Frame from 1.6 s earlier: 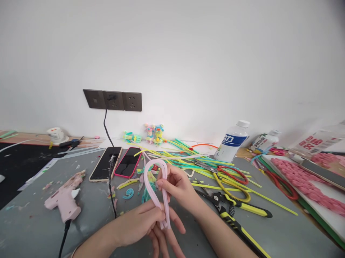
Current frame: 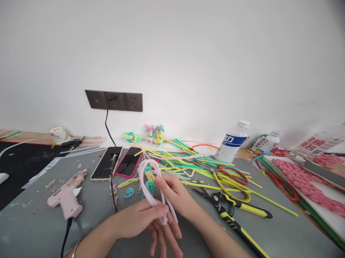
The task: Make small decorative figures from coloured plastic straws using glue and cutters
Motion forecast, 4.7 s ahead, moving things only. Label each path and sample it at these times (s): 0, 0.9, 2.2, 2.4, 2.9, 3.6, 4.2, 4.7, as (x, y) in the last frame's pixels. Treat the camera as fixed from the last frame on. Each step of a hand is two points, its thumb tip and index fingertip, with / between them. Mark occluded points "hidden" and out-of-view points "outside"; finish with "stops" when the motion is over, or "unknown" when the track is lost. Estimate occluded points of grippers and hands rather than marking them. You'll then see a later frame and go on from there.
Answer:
bundle of pink pipe cleaners: (149, 162) (155, 165) (165, 213) (163, 210) (162, 189) (148, 165) (141, 163) (150, 177)
single pink pipe cleaner: (192, 156) (192, 156) (192, 156) (192, 156) (192, 156) (183, 154) (192, 149) (188, 162)
left hand: (172, 208)/(177, 237) (172, 219)/(159, 251) outside (165, 210)/(177, 225) (164, 195)/(160, 214) (147, 168)/(143, 188) (144, 164)/(143, 179) (153, 174)/(148, 194)
right hand: (155, 176)/(164, 194) (155, 184)/(156, 199) (166, 185)/(157, 183) (162, 183)/(155, 182) (166, 173)/(160, 177) (187, 152)/(182, 155) (195, 151)/(191, 149) (185, 155)/(181, 155)

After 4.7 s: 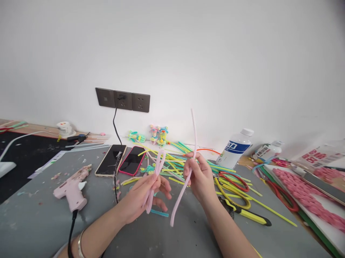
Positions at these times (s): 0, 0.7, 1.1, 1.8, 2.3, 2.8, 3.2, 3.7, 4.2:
bundle of pink pipe cleaners: (156, 176) (163, 179) (166, 179) (170, 192) (167, 194) (156, 203) (154, 204) (149, 217) (161, 180)
single pink pipe cleaner: (192, 164) (188, 167) (186, 161) (178, 163) (181, 194) (166, 196) (159, 195) (166, 186) (173, 177)
left hand: (159, 172)/(154, 191) (166, 183)/(173, 190) (168, 187)/(171, 202) (173, 198)/(168, 210) (172, 197)/(175, 212) (166, 180)/(168, 208) (161, 174)/(161, 205) (169, 187)/(159, 208) (167, 183)/(160, 201)
right hand: (190, 157)/(186, 157) (179, 172)/(173, 163) (182, 165)/(170, 159) (184, 165)/(174, 164) (178, 175)/(166, 179) (166, 186)/(158, 187) (162, 190)/(162, 193) (161, 189)/(165, 194) (175, 167)/(176, 173)

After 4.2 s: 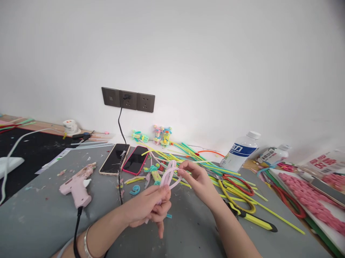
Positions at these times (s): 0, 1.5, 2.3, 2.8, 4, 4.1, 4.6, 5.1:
bundle of pink pipe cleaners: (165, 180) (167, 183) (169, 190) (169, 188) (163, 205) (163, 202) (161, 209) (161, 195)
left hand: (172, 184)/(164, 201) (169, 184)/(168, 200) (166, 189)/(159, 205) (167, 192)/(161, 209) (173, 193)/(174, 210) (169, 186)/(176, 209) (172, 191)/(172, 212) (167, 182)/(168, 199)
right hand: (179, 168)/(180, 174) (178, 172)/(174, 167) (175, 195)/(172, 181) (178, 191)/(171, 178) (177, 190)/(170, 190) (178, 189)/(172, 189) (177, 194)/(173, 195) (181, 177)/(175, 174)

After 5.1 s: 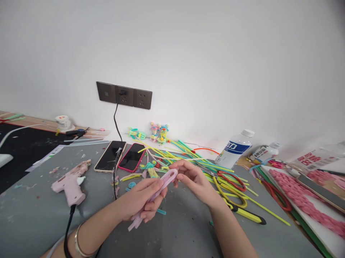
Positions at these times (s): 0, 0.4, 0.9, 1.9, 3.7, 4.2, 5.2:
bundle of pink pipe cleaners: (157, 192) (159, 186) (158, 192) (160, 187) (150, 196) (149, 199) (158, 186)
black and yellow cutters: (226, 204) (226, 204) (226, 204) (218, 208) (205, 224) (191, 214) (187, 227)
left hand: (163, 179)/(163, 196) (164, 179)/(166, 193) (167, 183)/(165, 197) (167, 184)/(156, 198) (158, 178)/(153, 196) (159, 181)/(153, 199) (161, 184)/(154, 201)
right hand: (177, 174)/(171, 171) (168, 172)/(167, 173) (170, 172)/(161, 171) (238, 240)/(244, 246) outside/(189, 223) (185, 231)/(190, 204) outside

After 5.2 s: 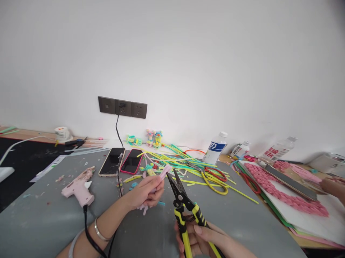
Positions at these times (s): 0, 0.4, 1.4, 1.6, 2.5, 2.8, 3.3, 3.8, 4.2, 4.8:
bundle of pink pipe cleaners: (159, 179) (163, 185) (163, 183) (160, 178) (161, 177) (165, 180) (161, 180) (179, 159) (190, 155) (195, 162)
black and yellow cutters: (181, 198) (183, 196) (190, 191) (223, 175) (189, 179) (193, 175) stops
teal and yellow pipe cleaner figure: (150, 172) (150, 172) (150, 172) (150, 172) (150, 172) (150, 172) (150, 172) (150, 172) (154, 181) (156, 169)
left hand: (161, 177)/(156, 191) (166, 185)/(157, 196) (166, 184)/(156, 196) (163, 178)/(156, 190) (164, 178)/(168, 185) (165, 181)/(168, 190) (164, 176)/(165, 189) (158, 171)/(167, 178) (159, 180)/(158, 173) (153, 163)/(151, 165)
right hand: (195, 228)/(179, 230) (193, 224)/(181, 229) (197, 217)/(193, 224) (219, 196)/(211, 195) (193, 180)/(189, 176) (166, 184)/(164, 183) (162, 168)/(148, 171) (178, 147)/(172, 155) (186, 155)/(191, 150) (169, 170)/(163, 169)

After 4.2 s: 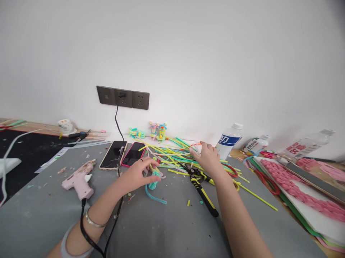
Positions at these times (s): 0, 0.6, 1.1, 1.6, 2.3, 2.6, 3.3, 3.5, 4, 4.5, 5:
bundle of pink pipe cleaners: (197, 149) (202, 157) stops
teal and yellow pipe cleaner figure: (154, 177) (156, 164) (163, 172) (166, 173) (162, 163) (162, 163) (163, 160) (164, 161) stops
left hand: (160, 177)/(159, 168) (154, 158)/(152, 159) (161, 168)/(160, 168) (160, 169)/(163, 167) (156, 162)/(155, 160) (156, 161)/(154, 160) (157, 160)/(155, 158) (158, 161)/(158, 158) (161, 165)/(158, 165) (162, 164)/(164, 164) (166, 170)/(165, 166)
right hand: (192, 149)/(197, 143) (170, 166)/(164, 165) (168, 163)/(168, 167) (171, 162)/(172, 164) (172, 162)/(168, 159) (170, 167)/(164, 158) (169, 165)/(163, 156) (168, 168)/(161, 155) (169, 168)/(161, 155) (171, 167)/(161, 153) (168, 170)/(158, 155)

